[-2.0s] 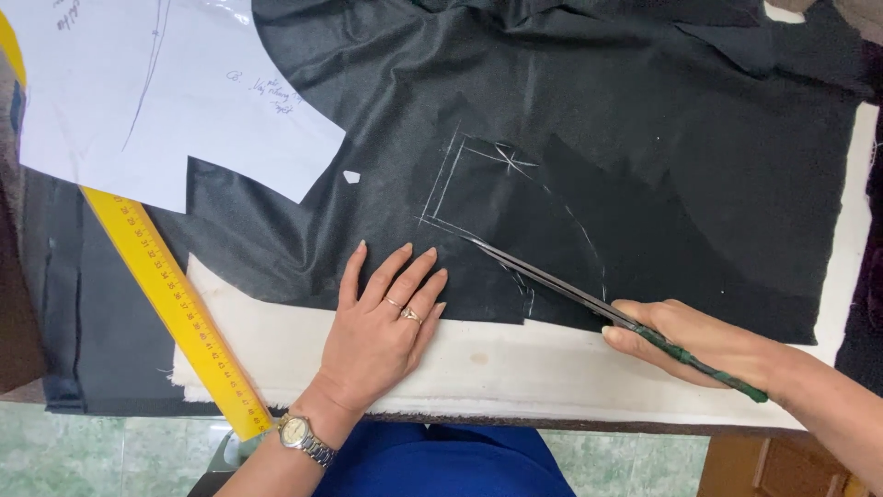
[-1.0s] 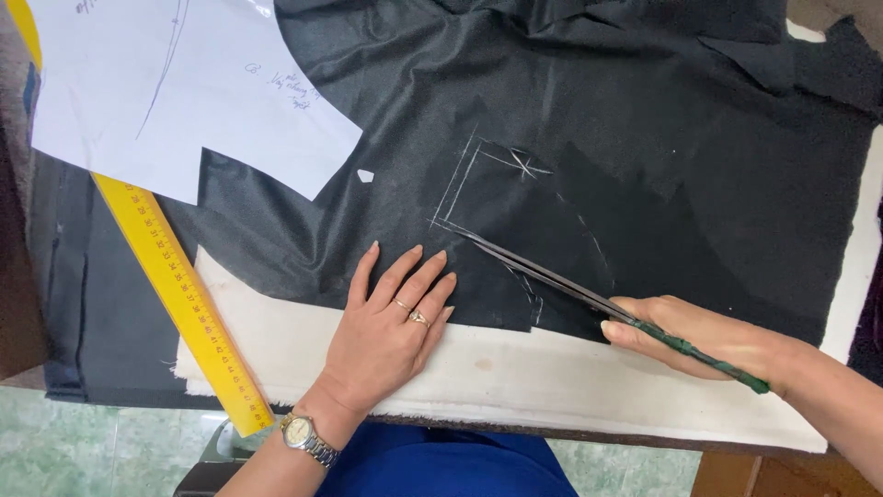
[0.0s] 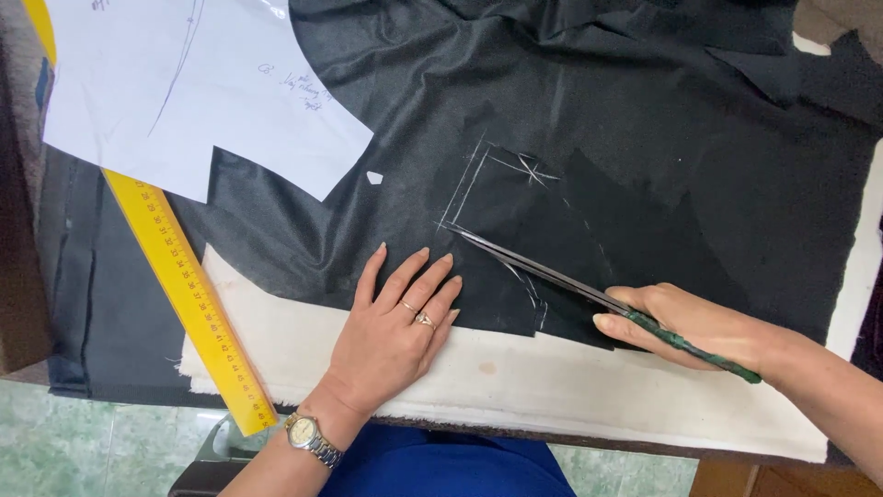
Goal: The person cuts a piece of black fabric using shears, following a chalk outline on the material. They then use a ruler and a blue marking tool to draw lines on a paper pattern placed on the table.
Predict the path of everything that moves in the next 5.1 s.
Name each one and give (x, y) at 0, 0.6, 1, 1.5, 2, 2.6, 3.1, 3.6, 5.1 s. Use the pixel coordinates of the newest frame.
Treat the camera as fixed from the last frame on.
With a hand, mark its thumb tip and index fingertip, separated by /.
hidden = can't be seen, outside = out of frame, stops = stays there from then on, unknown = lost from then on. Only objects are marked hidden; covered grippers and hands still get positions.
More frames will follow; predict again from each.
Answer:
green-handled shears: (611, 304) (607, 299) (611, 302) (647, 309) (540, 360) (428, 414) (387, 373) (376, 368) (380, 339)
large black fabric: (566, 160) (566, 160) (566, 160) (566, 135) (521, 122) (490, 99) (489, 106) (482, 103) (484, 92)
left hand: (457, 309)/(460, 278) (457, 309)/(460, 277) (478, 328)/(479, 301) (473, 309)/(470, 305) (352, 277)/(341, 272) (319, 271)/(304, 268) (315, 268)/(292, 266) stops
right hand: (594, 323)/(636, 335) (587, 316)/(623, 334) (598, 322)/(643, 334) (638, 326)/(679, 344) (523, 380)/(532, 418) (428, 425)/(390, 451) (380, 358)/(357, 418) (369, 348)/(347, 402) (374, 328)/(334, 379)

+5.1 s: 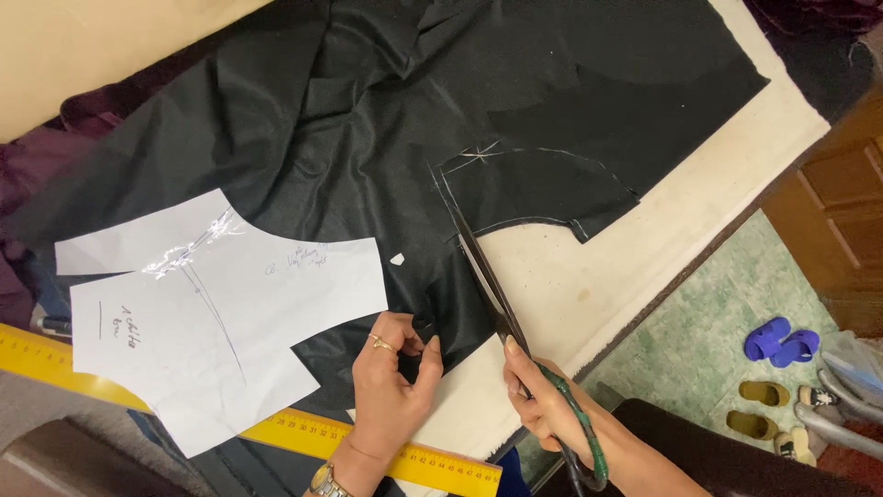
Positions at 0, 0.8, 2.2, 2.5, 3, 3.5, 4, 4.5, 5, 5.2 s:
green-handled shears: (515, 335) (529, 361) (524, 347) (527, 340) (518, 324) (511, 318) (512, 313) (510, 311) stops
right hand: (504, 333)/(515, 389) (525, 362)/(534, 419) (512, 346)/(506, 353) (520, 346)/(529, 377) (502, 318)/(533, 372) (493, 307)/(525, 358) (495, 307)/(525, 355) (494, 308)/(526, 356) (491, 303)/(519, 350) (488, 303)/(519, 352)

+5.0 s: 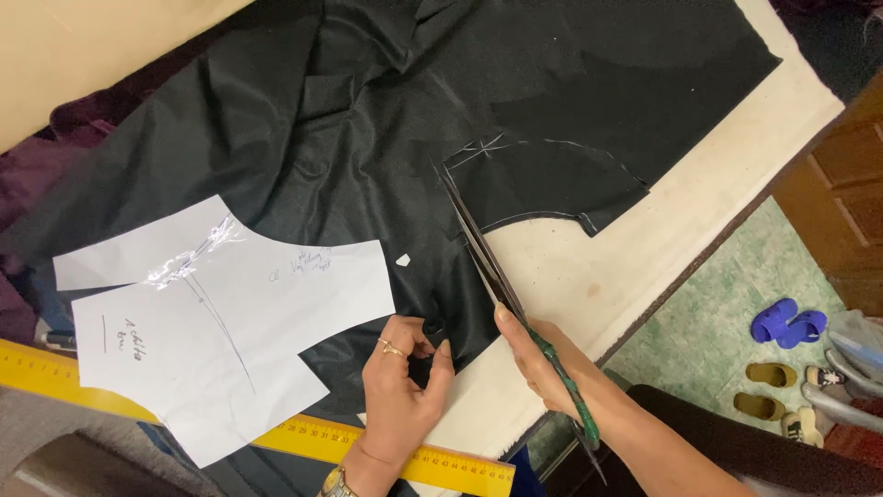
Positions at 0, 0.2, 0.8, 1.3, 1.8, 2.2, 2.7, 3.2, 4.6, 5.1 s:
green-handled shears: (512, 306) (512, 306) (506, 298) (555, 310) (734, 117) (740, 82) (703, 60) (660, 53) (672, 21) (670, 46)
large black fabric: (422, 124) (422, 123) (421, 123) (425, 121) (439, 114) (461, 93) (461, 93) (467, 92) (448, 102) (448, 102)
left hand: (443, 344)/(430, 355) (444, 346)/(432, 354) (441, 347)/(428, 358) (439, 345)/(427, 359) (424, 335)/(407, 325) (415, 272)/(411, 261) (423, 163)/(396, 161) (431, 171)/(427, 165) (492, 170)/(480, 164) (493, 188)/(486, 189)
right hand: (498, 300)/(527, 347) (495, 301)/(527, 349) (486, 294)/(527, 340) (542, 312)/(567, 338) (700, 134)/(717, 175) (714, 116)/(752, 112) (694, 97)/(712, 83) (662, 93)/(671, 61) (699, 61)/outside (684, 80)/(694, 16)

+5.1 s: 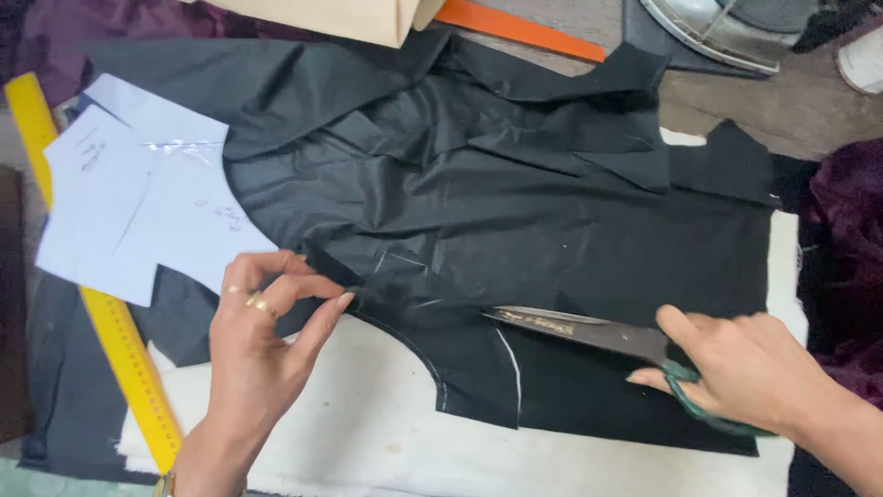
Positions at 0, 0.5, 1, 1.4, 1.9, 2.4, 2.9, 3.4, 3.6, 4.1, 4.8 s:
green-handled shears: (637, 342) (600, 380) (522, 379) (609, 358) (665, 420) (690, 413) (822, 380) (815, 371) stops
large black fabric: (462, 207) (462, 207) (462, 207) (462, 207) (462, 207) (462, 207) (462, 207) (462, 207) (482, 224) (469, 179) (411, 142)
curved black fabric piece: (458, 345) (458, 345) (458, 345) (458, 345) (458, 345) (458, 345) (458, 345) (458, 345) (458, 345) (458, 345) (461, 325)
small black fabric scrap: (407, 304) (212, 419) (94, 422) (31, 307) (111, 305) stops
left hand: (342, 297)/(335, 293) (139, 486)/(134, 489) (7, 391)/outside outside (8, 273)/outside (282, 278)/(294, 233) (342, 303)/(353, 268) (294, 321)/(295, 287) (303, 328)/(296, 289) (267, 263)/(264, 259) (414, 362)/(437, 353)
right hand: (637, 380)/(690, 342) (610, 411)/(618, 394) (533, 394)/(533, 399) (624, 387)/(599, 397) (652, 432)/(636, 448) (655, 423)/(677, 434) (773, 414)/(816, 410) (658, 453)/(649, 416) (647, 423)/(640, 415) (697, 162)/(681, 156) (552, 342)/(529, 327)

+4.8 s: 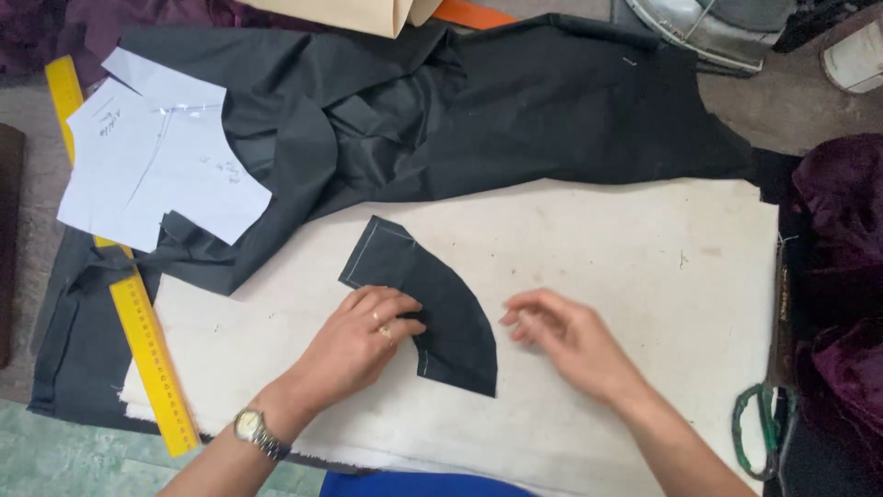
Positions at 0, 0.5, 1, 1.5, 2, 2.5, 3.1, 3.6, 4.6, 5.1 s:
curved black fabric piece: (439, 297) (446, 286) (447, 288) (439, 309) (408, 306) stops
white paper pattern: (155, 152) (155, 152) (155, 152) (155, 152) (155, 152) (136, 168) (216, 189) (421, 435) outside outside
left hand: (394, 331)/(417, 324) (425, 316)/(432, 310) (428, 321)/(434, 309) (412, 311)/(430, 307) (144, 306)/(117, 298) (161, 304)/(154, 293) (178, 233)/(205, 219) (353, 398)/(352, 401) (392, 442)/(417, 415) (381, 424)/(401, 402)
right hand: (524, 315)/(505, 302) (465, 340)/(444, 330) (458, 356)/(437, 354) (510, 299)/(494, 307) (489, 252)/(478, 262) (224, 188)/(249, 168) (290, 272)/(298, 276) (637, 490)/(590, 400) (514, 472)/outside (500, 456)/(491, 487)

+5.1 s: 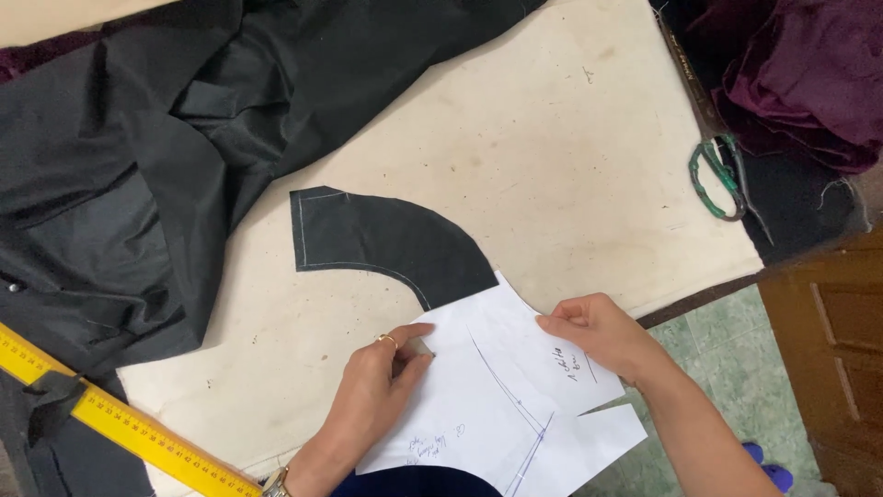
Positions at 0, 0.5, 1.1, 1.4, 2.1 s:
curved black fabric piece: (404, 237) (408, 235) (405, 223) (408, 220) (403, 240)
white paper pattern: (504, 393) (514, 393) (506, 383) (487, 357) (464, 357)
left hand: (424, 359)/(430, 332) (428, 316)/(430, 303) (438, 279)/(436, 271) (447, 280)/(443, 269) (15, 358)/outside
right hand: (538, 318)/(545, 346) (548, 320)/(555, 348) (538, 314)/(547, 339) (526, 287)/(533, 310) (501, 247)/(511, 263)

